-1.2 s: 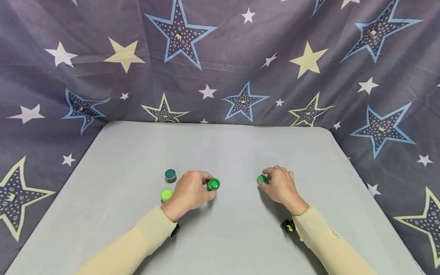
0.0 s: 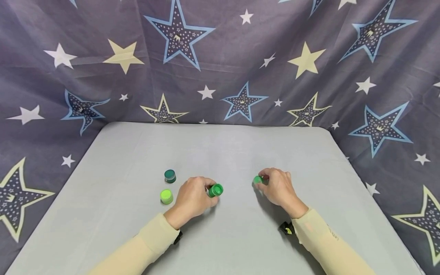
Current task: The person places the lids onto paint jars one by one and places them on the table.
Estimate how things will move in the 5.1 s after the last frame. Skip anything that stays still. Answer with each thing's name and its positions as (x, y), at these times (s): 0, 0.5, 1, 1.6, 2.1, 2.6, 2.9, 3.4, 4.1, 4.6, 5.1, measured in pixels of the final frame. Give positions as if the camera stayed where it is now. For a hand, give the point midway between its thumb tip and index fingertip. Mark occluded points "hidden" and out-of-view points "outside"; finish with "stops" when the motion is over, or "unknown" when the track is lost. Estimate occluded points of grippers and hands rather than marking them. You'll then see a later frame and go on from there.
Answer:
green paint jar: (216, 190) (217, 192) (218, 193) (220, 194) stops
green jar lid: (258, 180) (249, 183) (241, 187) (232, 191) (229, 191) stops
left hand: (213, 193) (214, 194) (216, 196) (217, 197) (218, 198) stops
right hand: (251, 180) (242, 183) (234, 189) (226, 192) (223, 193) (222, 194) (221, 195) (221, 196) (225, 196) (224, 189) (224, 193)

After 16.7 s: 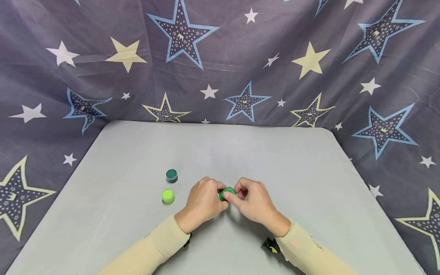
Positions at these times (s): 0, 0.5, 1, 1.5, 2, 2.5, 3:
green jar lid: (230, 192) (228, 191) (228, 191) (229, 191) (230, 191) (229, 191) (221, 188)

